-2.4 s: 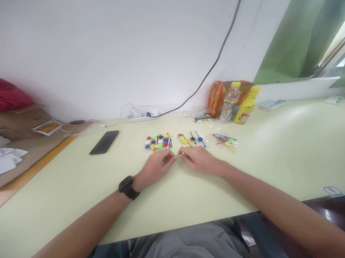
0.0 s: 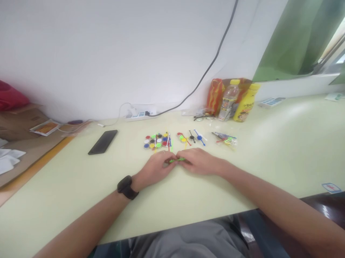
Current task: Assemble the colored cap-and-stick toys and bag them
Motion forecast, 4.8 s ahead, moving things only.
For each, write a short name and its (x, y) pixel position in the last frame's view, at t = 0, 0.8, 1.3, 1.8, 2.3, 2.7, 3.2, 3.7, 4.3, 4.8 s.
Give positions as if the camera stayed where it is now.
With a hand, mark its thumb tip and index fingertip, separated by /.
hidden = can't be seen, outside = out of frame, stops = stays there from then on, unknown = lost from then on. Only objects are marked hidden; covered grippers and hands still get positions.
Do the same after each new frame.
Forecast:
green plastic stick: (177, 160) (177, 156) (176, 150) (176, 154) (177, 154) (177, 151) (172, 147) (169, 146) (169, 149) (171, 148)
green cap with stick: (181, 137) (181, 137) (181, 137) (181, 137) (181, 137) (181, 137) (181, 137) (181, 137) (186, 141) (186, 144)
yellow cap with stick: (183, 140) (183, 140) (183, 140) (183, 140) (183, 140) (183, 140) (183, 140) (183, 143) (184, 147) (184, 149)
left hand: (177, 161)/(177, 163) (175, 158)/(171, 165) (171, 151)/(167, 160) (175, 156)/(168, 165) (175, 157)/(169, 165) (173, 153)/(170, 161) (169, 152)/(162, 162) (170, 151)/(171, 155) (168, 149)/(171, 144) (170, 150)/(171, 146)
right hand: (182, 163)/(181, 164) (180, 156)/(185, 162) (181, 147)/(188, 152) (179, 154)/(184, 158) (180, 151)/(187, 156) (182, 147)/(186, 152) (195, 134)/(195, 138) (186, 146)/(178, 142) (185, 144)/(180, 140) (187, 144)/(181, 145)

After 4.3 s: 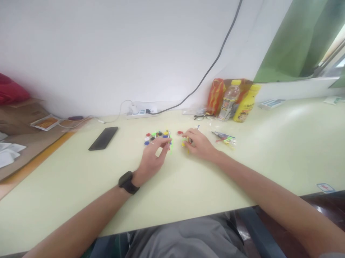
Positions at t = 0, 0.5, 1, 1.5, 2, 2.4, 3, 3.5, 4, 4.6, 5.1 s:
green plastic stick: (169, 146) (172, 145) (172, 149) (173, 147) (173, 152) (171, 159) (172, 162) stops
green cap with stick: (187, 139) (186, 142) (177, 145) (176, 149) (177, 154) (179, 164) (178, 166) stops
left hand: (168, 146)/(171, 141) (170, 148)/(172, 144) (171, 153)/(173, 153) (174, 154)/(175, 153) (176, 156)/(177, 151) (177, 157)/(181, 149) (178, 160)/(182, 159) (179, 160)/(182, 160) stops
right hand: (185, 142)/(180, 138) (187, 142)/(181, 143) (178, 141)/(177, 141) (177, 148)/(177, 147) (177, 150)/(177, 151) (195, 133)/(191, 135) (191, 145)/(189, 148) (192, 132)/(193, 135) (185, 141)/(186, 145) (183, 144)/(183, 143) (187, 143)/(185, 141)

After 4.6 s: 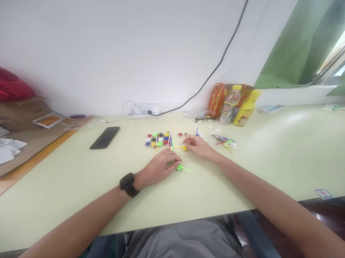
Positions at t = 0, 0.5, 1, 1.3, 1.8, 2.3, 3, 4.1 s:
red plastic stick: (187, 140) (186, 141) (186, 140) (186, 141) (188, 144) (188, 146) (187, 147) (182, 144)
right hand: (184, 146)/(184, 145) (188, 145)/(186, 143) (192, 141)/(186, 138) (191, 142)/(186, 141) (190, 143)/(187, 146) (188, 145)/(187, 147) (187, 145)/(186, 146) (186, 147)/(181, 149)

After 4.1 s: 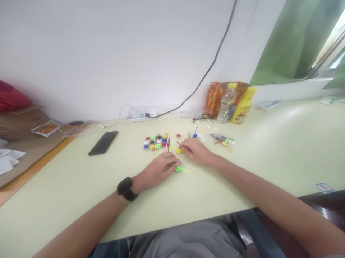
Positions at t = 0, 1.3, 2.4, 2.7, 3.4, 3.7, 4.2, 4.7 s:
red plastic stick: (180, 145) (183, 153) stops

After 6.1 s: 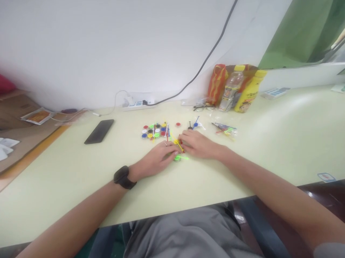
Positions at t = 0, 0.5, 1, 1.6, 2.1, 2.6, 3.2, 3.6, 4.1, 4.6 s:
yellow cap with stick: (176, 142) (176, 144) (177, 144) (178, 147) (177, 150) (177, 151) stops
left hand: (178, 154)/(183, 155) (179, 156)/(183, 156) (180, 160)/(184, 157) (178, 156)/(178, 155) stops

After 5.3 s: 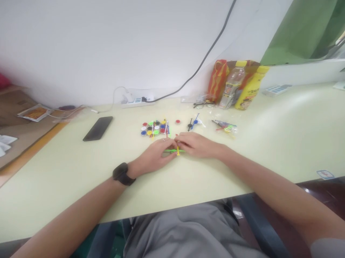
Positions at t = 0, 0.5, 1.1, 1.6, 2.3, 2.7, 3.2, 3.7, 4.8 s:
yellow cap with stick: (178, 150) (178, 150) (178, 150) (179, 151) (179, 150) (182, 150) (180, 146) (186, 148) (182, 156)
red plastic stick: (177, 141) (177, 141) (178, 142) (178, 142) (179, 141) (179, 141) (179, 141) (187, 142) (178, 141)
left hand: (176, 153)/(176, 153) (176, 153)/(176, 153) (177, 153)/(177, 152) (177, 153)/(177, 152) (177, 153)/(177, 152) (178, 154)/(179, 151) (177, 152)/(179, 147) (179, 155)/(185, 143) (181, 159)/(181, 157)
right hand: (180, 146)/(179, 150) (180, 145)/(179, 150) (180, 145)/(180, 149) (180, 145)/(180, 150) (182, 146)/(181, 150) (183, 144)/(184, 148) (184, 148)/(177, 146) (196, 129)/(189, 126) (186, 143)/(186, 146)

